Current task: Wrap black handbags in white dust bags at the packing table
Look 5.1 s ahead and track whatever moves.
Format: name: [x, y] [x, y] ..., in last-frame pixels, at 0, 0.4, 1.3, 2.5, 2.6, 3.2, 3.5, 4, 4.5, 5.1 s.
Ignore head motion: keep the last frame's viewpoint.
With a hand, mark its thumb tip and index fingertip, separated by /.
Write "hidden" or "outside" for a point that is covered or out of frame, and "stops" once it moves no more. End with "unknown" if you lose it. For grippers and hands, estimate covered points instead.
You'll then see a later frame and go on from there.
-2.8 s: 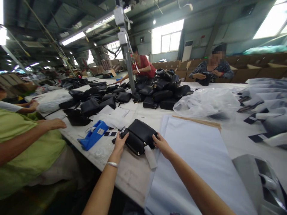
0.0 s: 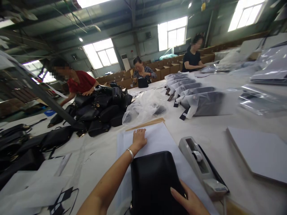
black handbag with tag: [155, 184] [156, 184] [164, 213] [158, 194] [155, 188] [157, 186] [156, 187] [154, 189] [156, 181] [155, 185]
white tissue wrapping sheet: [155, 149] [153, 148] [164, 182] [161, 182] [159, 178] [161, 179] [161, 179] [159, 184] [158, 176] [157, 180]
left hand: [146, 138]/[146, 130] [137, 133]/[136, 130] [144, 214]/[150, 207] outside outside/[159, 209] outside/[159, 209] outside/[159, 209] outside/[157, 213] [145, 203]/[150, 200] [146, 191]/[152, 179]
right hand: [172, 187]/[168, 174] [172, 188]/[168, 174] outside outside outside/[163, 211] outside outside [174, 211]/[173, 208] [179, 197]/[172, 198] [167, 176]/[168, 176]

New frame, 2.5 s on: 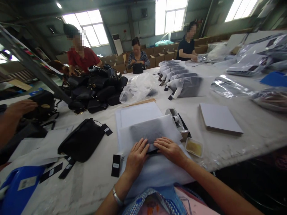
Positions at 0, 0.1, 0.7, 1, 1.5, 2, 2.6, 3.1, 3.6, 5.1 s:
black handbag with tag: [148, 135] [147, 132] [148, 132] [147, 132] [146, 131] stops
white tissue wrapping sheet: [150, 131] [149, 130] [151, 132] [150, 131] [149, 131] [148, 128] [146, 127] [146, 128] [146, 131] [145, 127]
left hand: [147, 153]/[150, 144] [145, 149]/[148, 143] [145, 149]/[148, 143] [147, 149]/[148, 143] [147, 148]/[147, 143] [140, 141]/[143, 140] [141, 133]/[145, 126] [146, 139]/[150, 131] stops
right hand: [158, 150]/[152, 144] [157, 145]/[151, 141] [165, 169]/[163, 165] [164, 163]/[164, 165] [157, 137]/[157, 138] [161, 136]/[157, 137] [154, 127]/[155, 128] [183, 124]/[184, 120] [186, 128]/[186, 128] [155, 126]/[156, 122]

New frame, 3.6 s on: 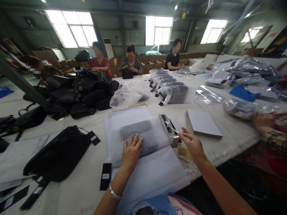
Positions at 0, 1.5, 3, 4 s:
left hand: [140, 147]/[143, 138] [139, 147]/[143, 137] [139, 147]/[142, 138] [129, 140]/[131, 131]
right hand: [179, 133]/[178, 134] [148, 132]/[149, 128] [179, 143]/[180, 143] [147, 139]/[147, 140]

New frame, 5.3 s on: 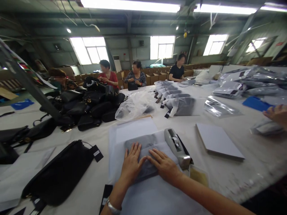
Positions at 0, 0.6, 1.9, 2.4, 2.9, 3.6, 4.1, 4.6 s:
black handbag with tag: [143, 156] [140, 129] [185, 112] stops
white tissue wrapping sheet: [144, 156] [140, 128] [184, 112] stops
black handbag with gold zipper: hidden hidden hidden [149, 129] [148, 126] [139, 168] [70, 146] [57, 140]
left hand: [145, 156]/[141, 145] [127, 136]/[118, 129] [149, 131]/[150, 123] [119, 147]/[115, 141] [141, 121]/[142, 124] [123, 181]/[120, 161] [29, 173]/[51, 160] [70, 166]/[63, 161]
right hand: [159, 165]/[147, 158] [146, 126]/[145, 115] unknown

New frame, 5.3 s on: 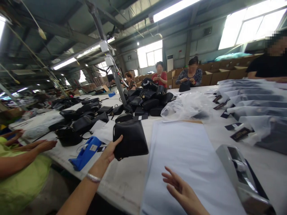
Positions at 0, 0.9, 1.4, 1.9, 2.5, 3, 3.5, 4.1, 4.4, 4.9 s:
black handbag with tag: [130, 139] [185, 171] [183, 170] [182, 165] stops
left hand: [125, 137]/[126, 138] [155, 157]/[153, 149] [149, 162]/[147, 157] [159, 158]/[160, 149] [183, 172]/[181, 153] [182, 170]/[181, 152] [183, 169]/[182, 152] [184, 171]/[182, 154] stops
right hand: [169, 184]/[164, 168] [203, 164]/[192, 167] [200, 160]/[201, 155] [203, 151]/[200, 146] [192, 128]/[197, 127] [195, 129]/[194, 129] [276, 207]/[268, 204] outside outside outside

